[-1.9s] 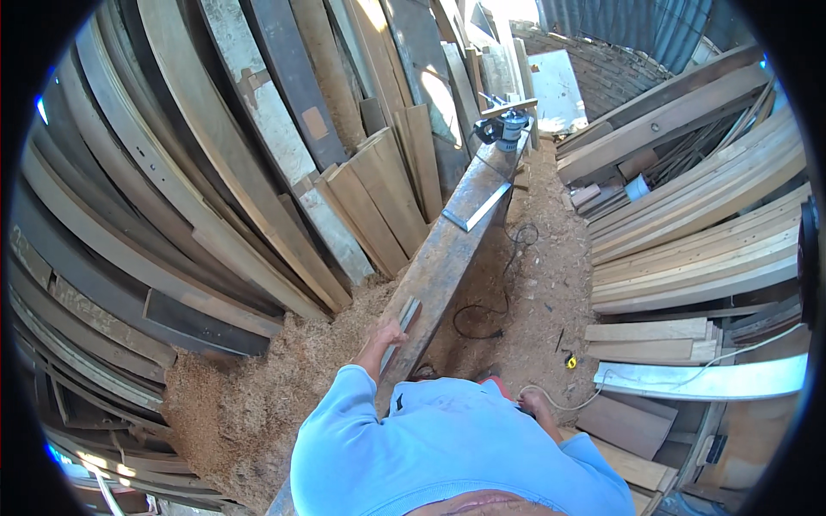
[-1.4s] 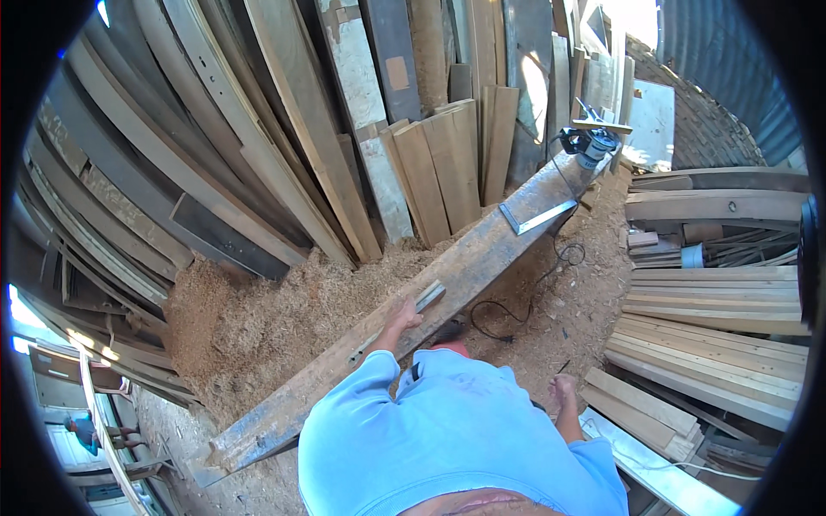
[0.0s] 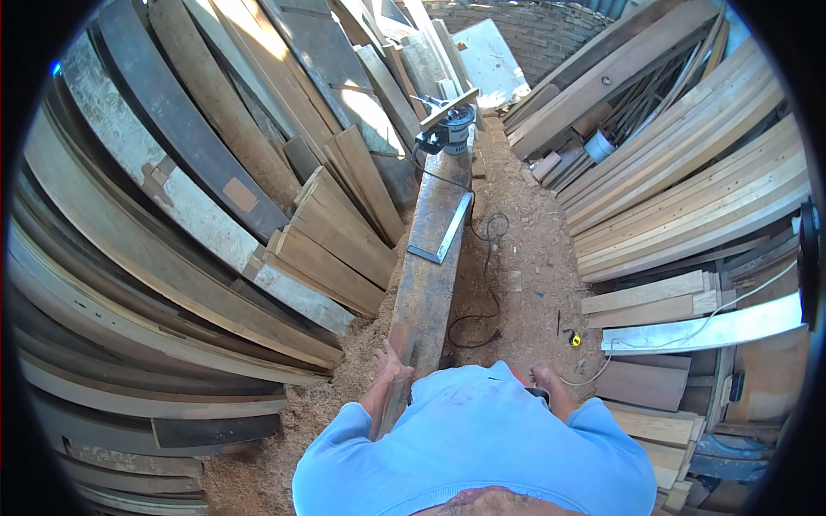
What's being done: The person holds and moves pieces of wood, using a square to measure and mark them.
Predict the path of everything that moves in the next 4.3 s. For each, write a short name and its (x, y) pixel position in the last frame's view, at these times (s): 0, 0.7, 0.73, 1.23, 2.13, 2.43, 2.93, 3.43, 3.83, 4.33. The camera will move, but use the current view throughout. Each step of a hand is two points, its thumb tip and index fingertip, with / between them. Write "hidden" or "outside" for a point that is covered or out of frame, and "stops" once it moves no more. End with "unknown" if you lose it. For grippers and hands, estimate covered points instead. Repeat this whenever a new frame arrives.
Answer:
dark gray wooden block: (399, 361) (413, 346) (412, 346) (412, 342) (414, 345) (407, 350) (405, 349) (402, 348) stops
left hand: (410, 371)/(384, 342) (421, 347)/(399, 326) (422, 347)/(400, 327) (422, 345)/(400, 326) (420, 344)/(400, 328) (418, 344)/(398, 329) (415, 343)/(394, 323) (411, 343)/(392, 320) (410, 344)/(390, 318) (407, 345)/(396, 324)
right hand: (530, 368)/(528, 371) (524, 364)/(522, 367) (525, 364)/(523, 367) (519, 355)/(517, 356) (525, 367)/(524, 370) (529, 382)/(528, 385) (515, 371)/(512, 374) (509, 390)/(510, 393) (513, 383)/(512, 385) (534, 398)/(531, 400)

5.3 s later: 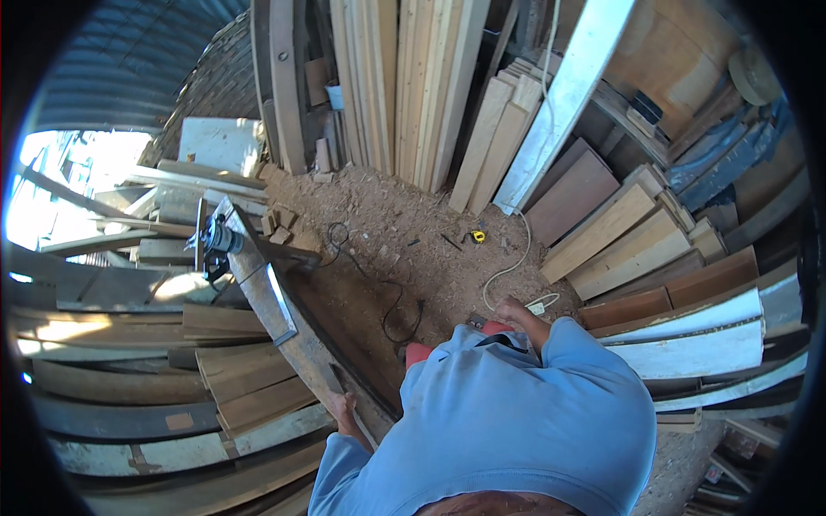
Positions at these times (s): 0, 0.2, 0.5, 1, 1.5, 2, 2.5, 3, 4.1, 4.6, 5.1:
dark gray wooden block: (352, 404) (347, 405) (356, 401) (338, 386) (333, 380) (329, 380) (328, 376) (328, 378) (332, 310) (296, 238) (280, 236)
left hand: (344, 394)/(331, 394) (341, 396)/(333, 398) (359, 397)/(335, 393) (340, 383)/(320, 375) (328, 371)/(307, 373) (326, 370)/(309, 374) (326, 368)/(309, 373) (328, 368)/(309, 372) (338, 302)/(330, 291) (297, 225)/(285, 227) (271, 220)/(269, 234)
right hand: (498, 313)/(497, 314) (494, 312)/(495, 314) (478, 313)/(481, 315) (439, 313)/(439, 315) (458, 317)/(460, 321) (425, 307)/(426, 312) (462, 309)/(463, 311) (431, 302)/(431, 307) (427, 252)/(431, 255) (405, 190)/(405, 194) (369, 179)/(371, 181)

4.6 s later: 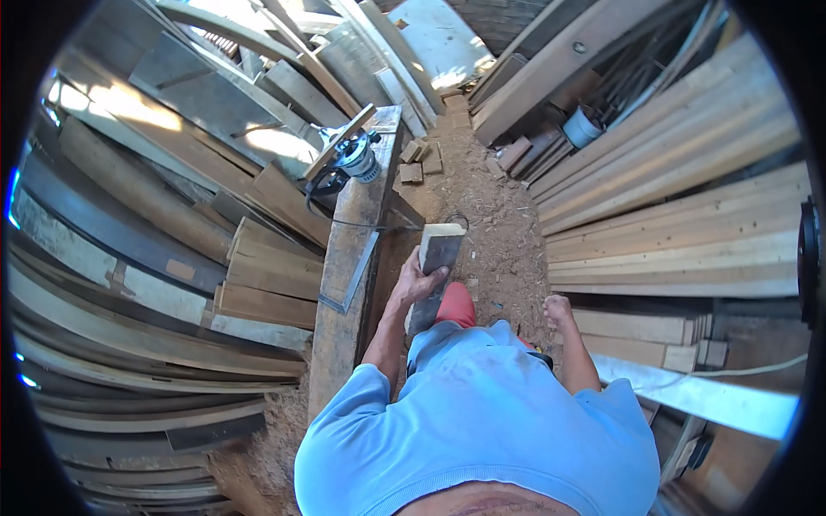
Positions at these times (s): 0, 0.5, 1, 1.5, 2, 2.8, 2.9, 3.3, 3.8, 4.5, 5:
dark gray wooden block: (431, 277) (419, 239) (422, 223) (475, 230) (489, 259) (468, 252) (458, 257) (402, 323) (345, 343) (340, 348) (340, 348)
short light grooved wooden block: (514, 154) (514, 154) (514, 154) (514, 154) (515, 155) (477, 157) (467, 156) (441, 182) (390, 213) (340, 272) (345, 316)
left hand: (444, 271)/(433, 250) (428, 221)/(413, 220) (423, 201)/(409, 212) (477, 213)/(465, 230) (489, 239)/(478, 260) (457, 230)/(456, 245) (441, 234)/(442, 249) (357, 315)/(367, 329) (322, 332)/(323, 348) (324, 282)/(340, 268) (321, 331)/(333, 304)
right hand: (545, 303)/(542, 305) (534, 249)/(534, 254) (535, 204)/(536, 207) (533, 157)/(537, 159) (524, 154)/(535, 149) (496, 161)/(497, 152) (488, 158)/(489, 148) (453, 169)/(456, 158) (403, 191)/(409, 184) (368, 256)/(351, 244) (382, 252)/(368, 252)

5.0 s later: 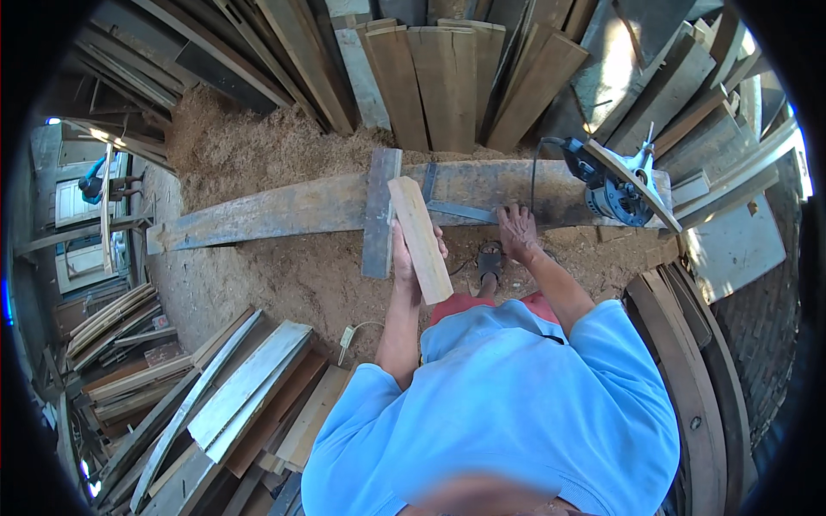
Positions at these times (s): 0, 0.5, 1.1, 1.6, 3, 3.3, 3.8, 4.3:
metal try square: (456, 210) (448, 209) (468, 204) (496, 173) (534, 253) (532, 252) (521, 252) (508, 250)
short light grooved wooden block: (419, 240) (412, 239) (425, 230) (425, 241) (457, 250) (455, 250) (445, 253) (435, 258)
left hand: (390, 223)/(430, 221) (388, 223)/(420, 223) (403, 217)/(419, 210) (403, 231)/(428, 228) (443, 233)/(462, 237) (441, 234)/(460, 237) (432, 238)/(450, 240) (420, 243)/(440, 243)
right hand: (507, 231)/(504, 212) (492, 227)/(488, 213) (491, 185)/(493, 177) (485, 172)/(485, 181) (506, 246)/(517, 253) (502, 245)/(515, 253) (491, 246)/(503, 254) (477, 248)/(489, 253)

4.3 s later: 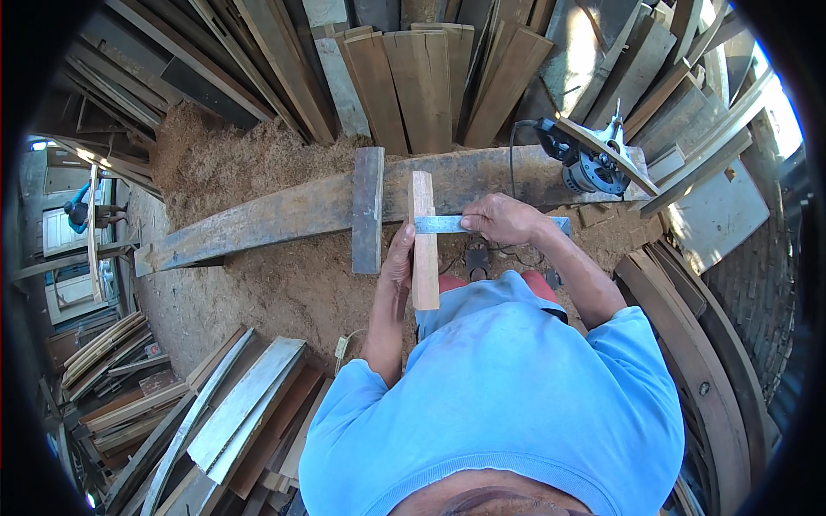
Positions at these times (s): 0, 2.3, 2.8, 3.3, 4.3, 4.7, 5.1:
dark gray wooden block: (368, 210) (368, 210) (363, 191) (356, 180) (334, 175) stops
metal try square: (494, 224) (489, 155) stops
short light grooved wooden block: (423, 241) (538, 221) (503, 195) (458, 171) (459, 188) (425, 147) (410, 95)
wide brown plank with slotted end: (377, 94) (377, 94) (377, 94) (377, 94) (384, 94) (388, 111) (297, 24)
left hand: (408, 225)/(428, 227) (396, 230)/(363, 219) (378, 214)/(351, 194) (371, 207)/(386, 178) (371, 75)/(365, 49) (370, 96)/(370, 82) (234, 15)/outside
right hand: (464, 222)/(476, 228) (538, 227)/(529, 227) (503, 198)/(497, 198) (457, 172)/(454, 172) (451, 190)/(457, 190) (415, 156)/(428, 151) (386, 117)/(404, 102)

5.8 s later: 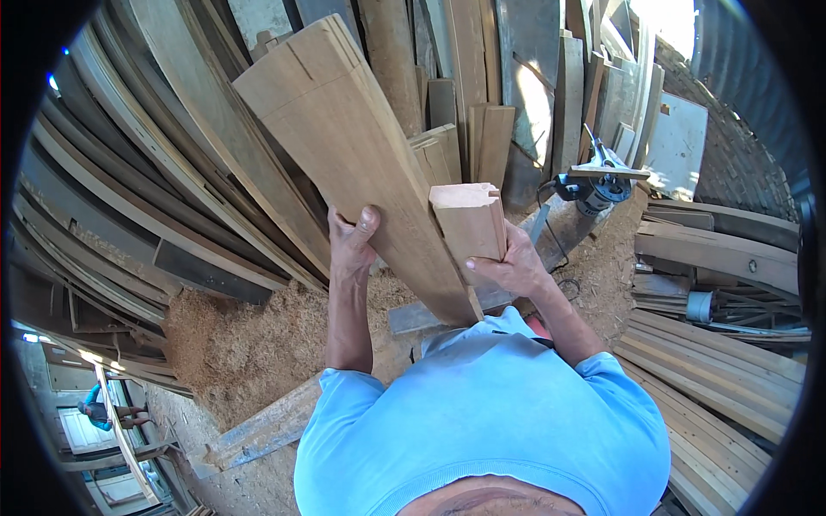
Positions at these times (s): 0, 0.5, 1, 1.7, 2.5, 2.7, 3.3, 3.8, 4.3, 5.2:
short light grooved wooden block: (471, 232) (483, 245) (477, 245) (481, 241) (474, 244) (447, 263) (412, 339) (433, 338) (435, 334) (422, 332)
wide brown plank with slotted end: (368, 181) (397, 196) (400, 200) (407, 196) (406, 204) (368, 229) (319, 338) (338, 325) (345, 322) (336, 324)
left hand: (374, 212)/(364, 179) (401, 214)/(395, 185) (402, 215)/(396, 187) (408, 208)/(405, 183) (393, 222)/(387, 204) (354, 272)/(346, 240) (335, 407)/(310, 378) (352, 403)/(327, 366) (356, 397)/(333, 361) (346, 396)/(324, 358)
right hand: (471, 264)/(472, 224) (482, 272)/(482, 240) (478, 270)/(477, 242) (479, 265)/(479, 236) (471, 270)/(467, 243) (450, 287)/(439, 265) (430, 359)/(410, 348) (448, 360)/(430, 348) (450, 353)/(432, 342) (437, 352)/(420, 342)

